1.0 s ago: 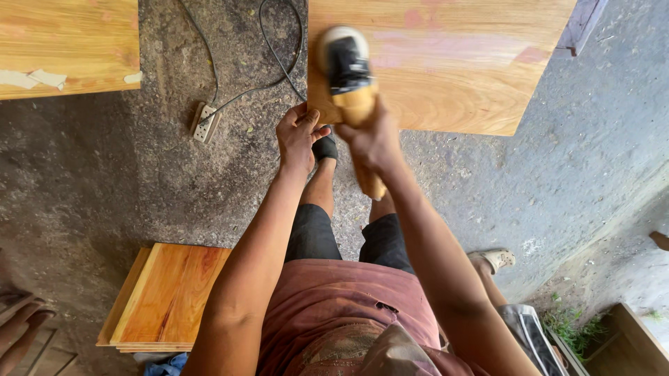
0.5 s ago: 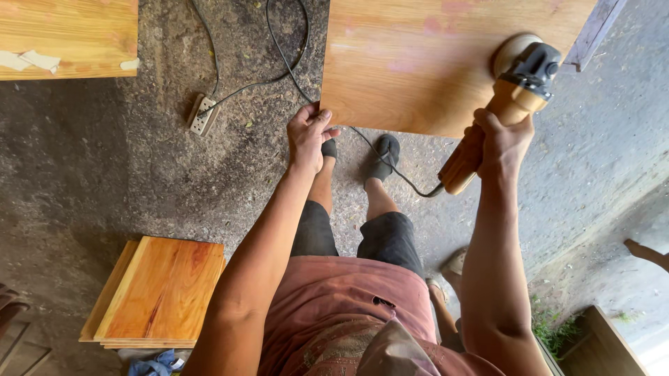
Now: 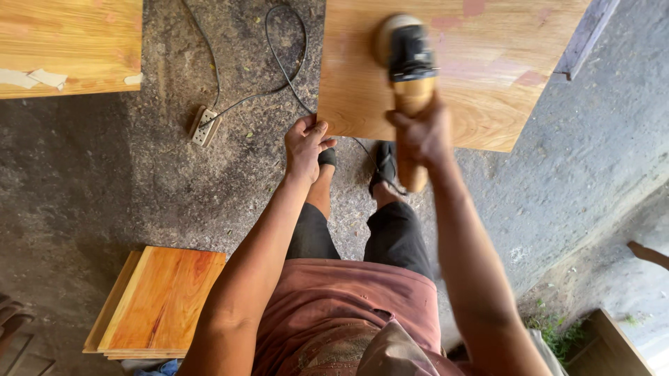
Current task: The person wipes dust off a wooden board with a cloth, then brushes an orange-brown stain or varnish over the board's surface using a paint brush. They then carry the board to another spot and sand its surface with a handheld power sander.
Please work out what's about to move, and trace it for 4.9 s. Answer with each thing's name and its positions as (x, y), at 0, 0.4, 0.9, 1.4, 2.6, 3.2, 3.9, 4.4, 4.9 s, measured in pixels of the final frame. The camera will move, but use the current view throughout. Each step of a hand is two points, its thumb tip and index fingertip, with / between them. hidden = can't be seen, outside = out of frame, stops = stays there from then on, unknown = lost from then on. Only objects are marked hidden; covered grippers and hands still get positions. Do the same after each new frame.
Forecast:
yellow and black power sander: (412, 96) (497, 82) (552, 63) (521, 64) (582, 51) (564, 24) outside (486, 14) (490, 21)
left hand: (331, 99)/(331, 94) (354, 83)/(315, 58) (344, 84)/(301, 27) (374, 71)/outside (380, 66)/outside (364, 74)/outside (355, 78)/(303, 6) (361, 84)/(308, 17) (358, 85)/(305, 22)
right hand: (383, 107)/(402, 79) (453, 83)/(474, 56) (508, 59)/(524, 36) (481, 70)/(502, 43) (542, 38)/(557, 21) (519, 4)/outside outside (439, 11)/outside (443, 17)/outside

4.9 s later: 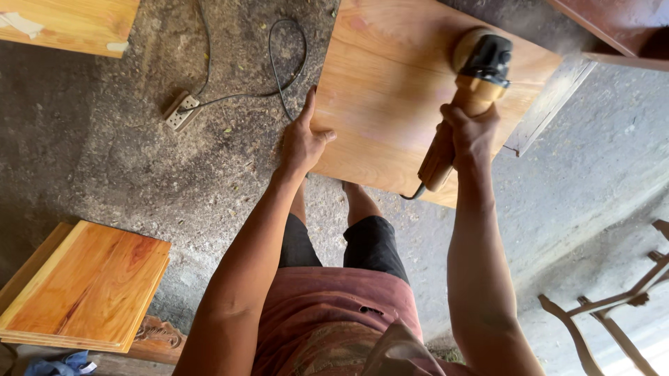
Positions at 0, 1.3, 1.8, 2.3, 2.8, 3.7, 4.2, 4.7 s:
yellow and black power sander: (470, 102) (393, 126) (473, 153) (438, 156) (362, 150) (447, 199) (468, 203) (381, 191)
left hand: (351, 122)/(316, 55) (349, 125)/(316, 61) (350, 109)/(320, 62) (291, 78)/(335, 92) (258, 101)/(331, 118) (365, 146)/(327, 92) (361, 139)/(327, 93) (307, 114)/(332, 101)
right hand: (435, 89)/(453, 71) (362, 123)/(381, 97) (441, 144)/(459, 127) (408, 150)/(427, 130) (334, 151)/(355, 124) (428, 191)/(446, 177) (443, 192)/(458, 181) (358, 198)/(387, 175)

